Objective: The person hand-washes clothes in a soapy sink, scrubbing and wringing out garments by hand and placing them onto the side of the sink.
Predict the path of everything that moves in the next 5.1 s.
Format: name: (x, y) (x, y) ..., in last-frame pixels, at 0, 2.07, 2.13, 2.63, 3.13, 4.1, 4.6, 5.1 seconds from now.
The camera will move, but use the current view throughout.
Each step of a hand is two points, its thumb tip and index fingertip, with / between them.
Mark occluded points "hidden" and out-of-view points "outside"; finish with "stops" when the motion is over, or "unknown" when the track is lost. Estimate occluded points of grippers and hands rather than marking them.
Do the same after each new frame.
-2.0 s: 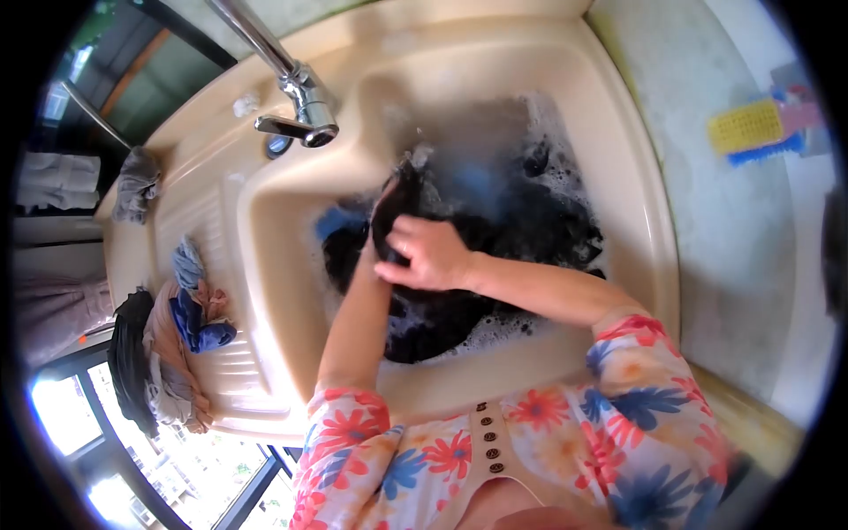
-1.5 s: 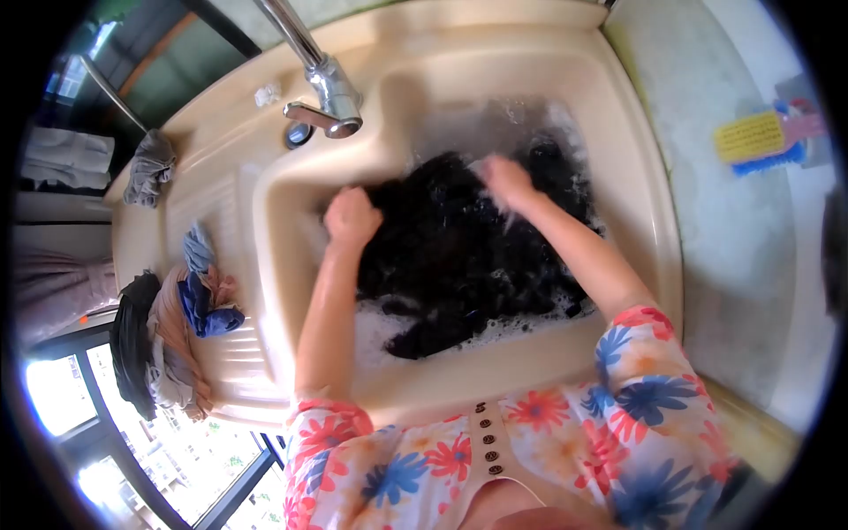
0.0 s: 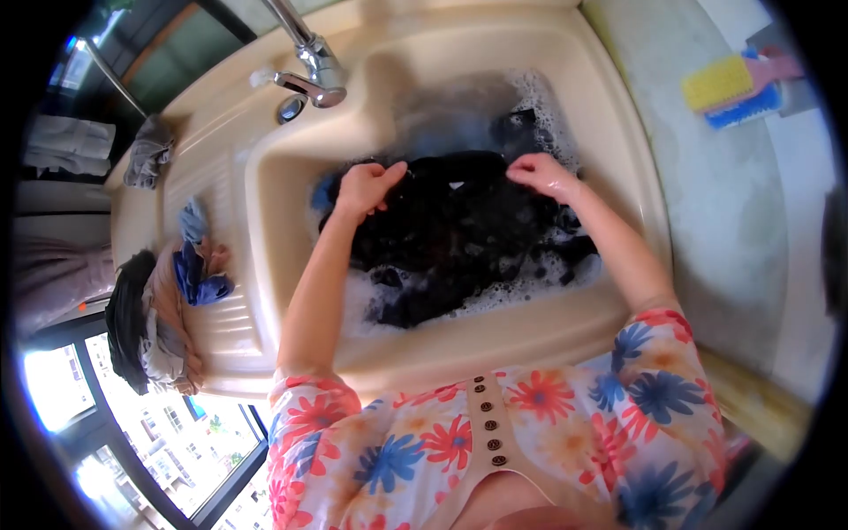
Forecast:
black garment with white tag: (450, 212) (401, 132) (420, 179) (452, 202) (454, 196) (459, 177) (454, 199) (457, 216)
left hand: (403, 175)/(388, 185) (244, 106)/(269, 107) (282, 136)/(303, 134) (371, 187)/(381, 181) unknown
right hand: (509, 176)/(510, 176) (591, 23)/(576, 8) (561, 57)/(550, 47) (499, 157)/(492, 151) unknown

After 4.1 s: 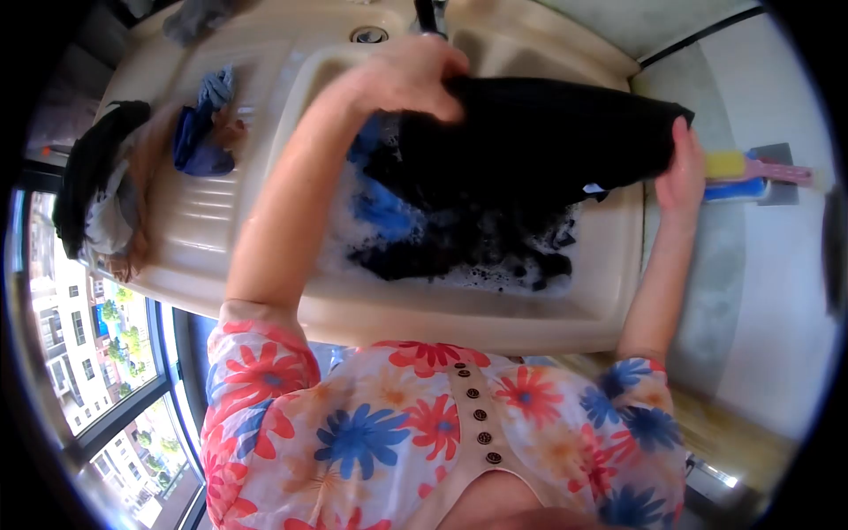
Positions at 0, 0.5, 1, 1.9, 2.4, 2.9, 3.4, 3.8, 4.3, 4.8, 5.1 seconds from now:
black garment with white tag: (530, 146) (469, 181) (468, 195) (472, 177) (481, 185) (485, 188) (472, 190) (469, 194) (460, 187) (462, 188) (457, 200)
left hand: (455, 112)/(443, 89) (462, 165)/(459, 150) (456, 138)/(463, 144) (406, 152)/(393, 159) (439, 147)/(428, 133) (428, 162)/(441, 149) (426, 174)/(413, 157) (410, 174)/(410, 164) (412, 120)/(419, 113) (434, 149)/(419, 143) (418, 145)/(415, 146)
right hand: (680, 119)/(666, 110) (482, 148)/(493, 145) (475, 125)/(475, 133) (508, 110)/(506, 115) (519, 137)/(524, 131) (541, 168)/(540, 164) (513, 150)/(519, 151) (512, 152)/(514, 150) (522, 162)/(520, 156) (513, 154)/(524, 153) (512, 160)/(519, 161)

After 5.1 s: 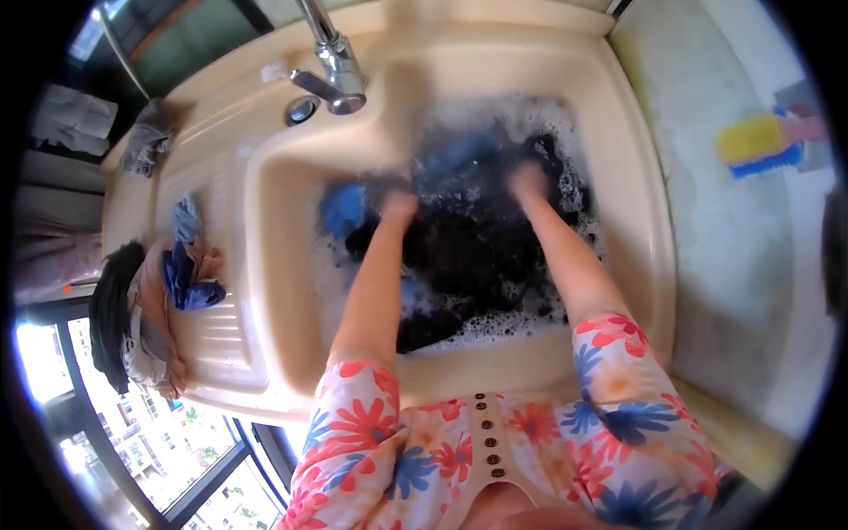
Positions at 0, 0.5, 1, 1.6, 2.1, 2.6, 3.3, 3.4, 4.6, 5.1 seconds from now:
black garment with white tag: (464, 238) (452, 94) (438, 157) (472, 259) (482, 229) (477, 266) (514, 115) (526, 100) (364, 187) (447, 137)

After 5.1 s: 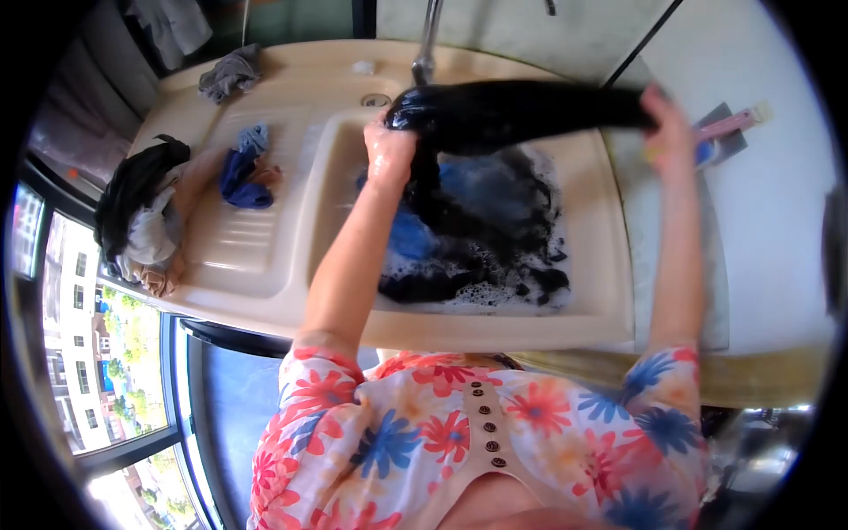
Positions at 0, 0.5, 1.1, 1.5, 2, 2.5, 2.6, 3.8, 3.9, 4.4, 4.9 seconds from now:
black garment with white tag: (497, 117) (495, 151) (512, 180) (517, 185) (505, 222) (501, 197) (501, 190) (490, 208) (490, 194) (465, 179) (469, 185)
left hand: (427, 120)/(421, 103) (491, 125)/(487, 100) (488, 160)/(520, 179) (516, 193)/(536, 204) (500, 252)/(488, 241) (492, 199)/(521, 205) (494, 193)/(527, 201) (500, 219)/(490, 211) (500, 207)/(497, 210) (505, 209)/(493, 192) (432, 139)/(466, 148)
right hand: (639, 99)/(639, 89) (468, 181)/(468, 144) (529, 114)/(505, 118) (555, 135)/(520, 131) (496, 164)/(504, 165) (559, 127)/(516, 111) (548, 113)/(514, 99) (504, 132)/(507, 127) (515, 107)/(516, 101) (489, 128)/(495, 101) (524, 182)/(544, 149)

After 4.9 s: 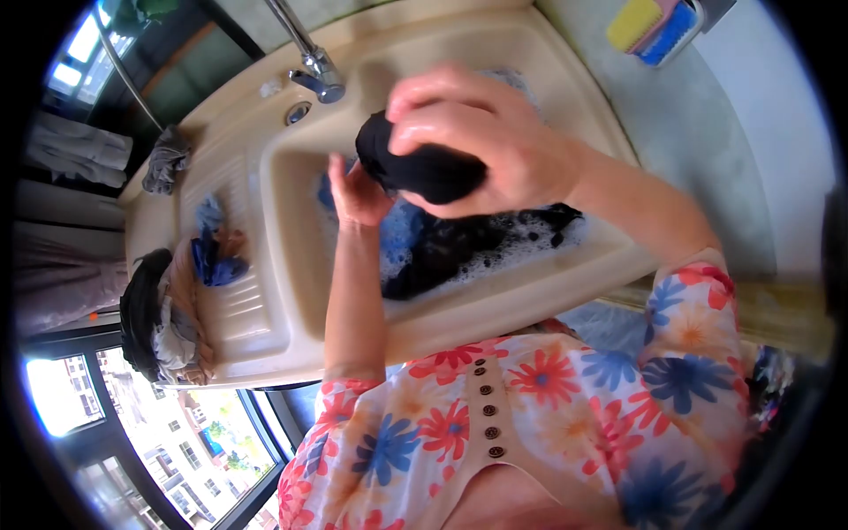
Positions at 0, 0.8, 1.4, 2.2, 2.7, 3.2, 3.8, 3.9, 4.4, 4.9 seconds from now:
black garment with white tag: (411, 162) (457, 190) (451, 197) (214, 312) (201, 315) (205, 323) stops
bright blue garment: (391, 228) (391, 228) (391, 228) (391, 228) (391, 228) (402, 176) (397, 189) (388, 184) (322, 143) (404, 157)
dark black garment: (444, 254) (444, 254) (444, 254) (444, 254) (444, 254) (444, 254) (445, 228) (444, 229) (458, 214) (468, 229)
left hand: (336, 148)/(386, 127) (537, 207)/(534, 197) (508, 238)/(504, 230) (201, 361)/(200, 369) (198, 337)/(184, 340) (389, 196)/(363, 181) (391, 188)/(397, 188) (389, 178)/(393, 176) (276, 107)/(275, 101) (388, 185)/(374, 170)
right hand: (419, 181)/(407, 140) (400, 153)/(396, 155) (395, 169)/(397, 163) (242, 272)/(230, 254) (427, 190)/(414, 161) (485, 133)/(483, 124) (429, 196)/(435, 184) (451, 208)/(459, 198) (495, 191)/(492, 168) (471, 237)/(457, 215)

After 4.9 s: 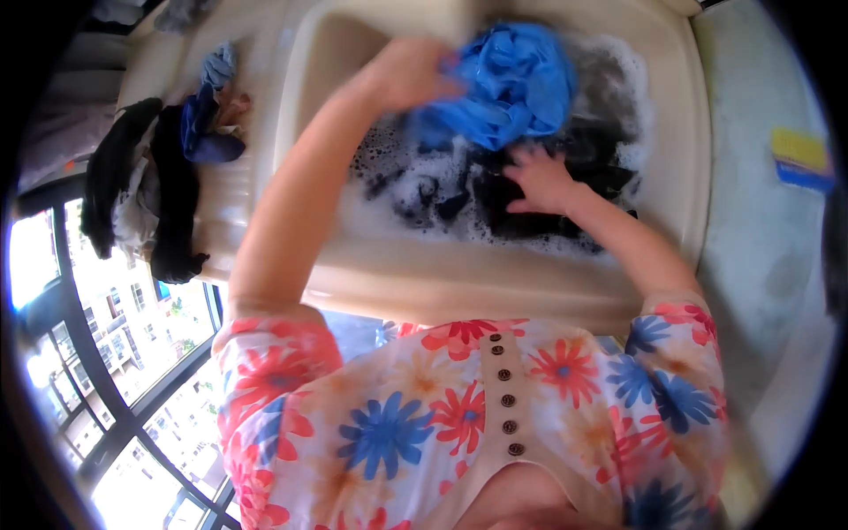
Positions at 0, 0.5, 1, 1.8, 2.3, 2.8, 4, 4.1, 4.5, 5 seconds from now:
bright blue garment: (504, 90) (525, 119) (543, 101) (529, 87) (539, 101) (523, 110) (503, 108) (514, 103) (505, 120) (497, 100)
dark black garment: (523, 199) (474, 200) (462, 195) (546, 164) stops
left hand: (466, 112)/(451, 82) (409, 156)/(414, 142) (373, 216)/(393, 196) (500, 88)/(505, 89) (480, 69)/(489, 75) (481, 83)/(482, 77) (465, 78)/(450, 72) (441, 64)/(448, 69) (454, 69)/(483, 71) (439, 54)/(446, 61)
right hand: (517, 203)/(512, 171) (519, 222)/(518, 204) (570, 78)/(562, 66) (553, 101)/(556, 85) (541, 65)/(555, 62) (568, 100)/(570, 79) (533, 79)/(545, 70) (556, 71)/(557, 64) (456, 72)/(469, 70) (557, 75)/(563, 75)

